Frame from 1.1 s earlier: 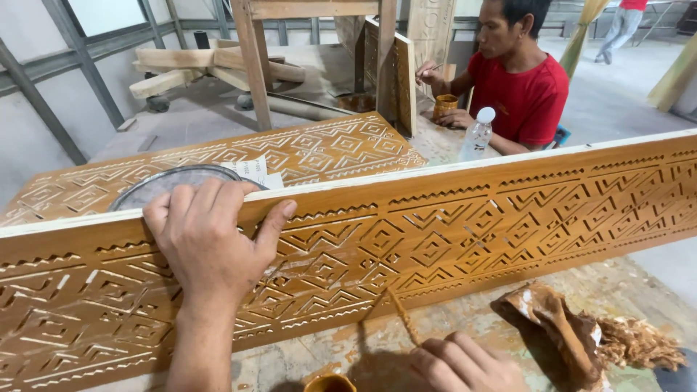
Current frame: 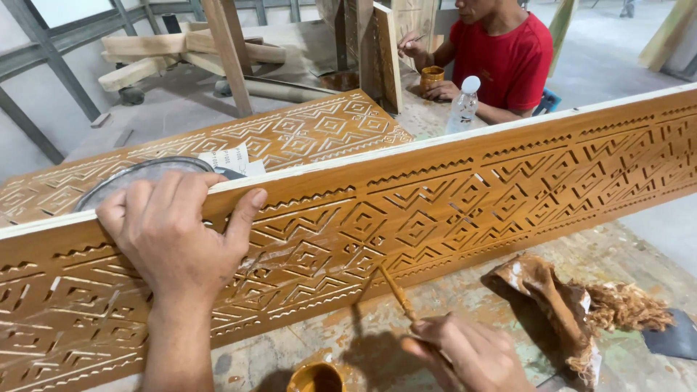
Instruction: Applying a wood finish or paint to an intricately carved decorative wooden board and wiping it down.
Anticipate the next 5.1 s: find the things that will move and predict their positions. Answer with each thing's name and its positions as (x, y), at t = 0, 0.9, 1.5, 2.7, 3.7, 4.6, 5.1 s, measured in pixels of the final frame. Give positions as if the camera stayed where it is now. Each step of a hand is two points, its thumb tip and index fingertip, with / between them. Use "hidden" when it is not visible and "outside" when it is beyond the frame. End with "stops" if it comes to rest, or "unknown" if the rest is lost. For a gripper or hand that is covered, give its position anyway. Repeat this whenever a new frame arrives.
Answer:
thin wooden paintbrush: (415, 318) (425, 319) (436, 317) (472, 312) (399, 388) (421, 387) (430, 386)
left hand: (266, 190)/(218, 190) (262, 200)/(217, 196) (257, 202)/(214, 202) (260, 195)/(212, 194) (263, 187)/(210, 185) stops
right hand: (409, 337)/(425, 334) (420, 327)/(442, 335) (421, 328)/(442, 335) (472, 317)/(478, 314) outside unknown

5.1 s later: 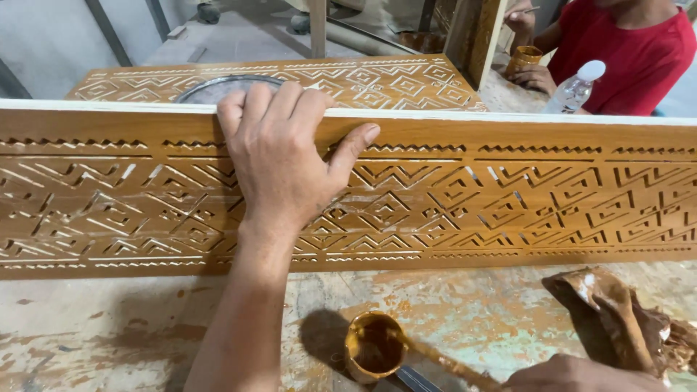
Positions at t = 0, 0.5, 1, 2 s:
thin wooden paintbrush: (468, 373) (479, 306) (463, 300) (459, 305)
right hand: outside (487, 323)/(491, 312) (474, 325)/(476, 316) (468, 332)/(472, 322)

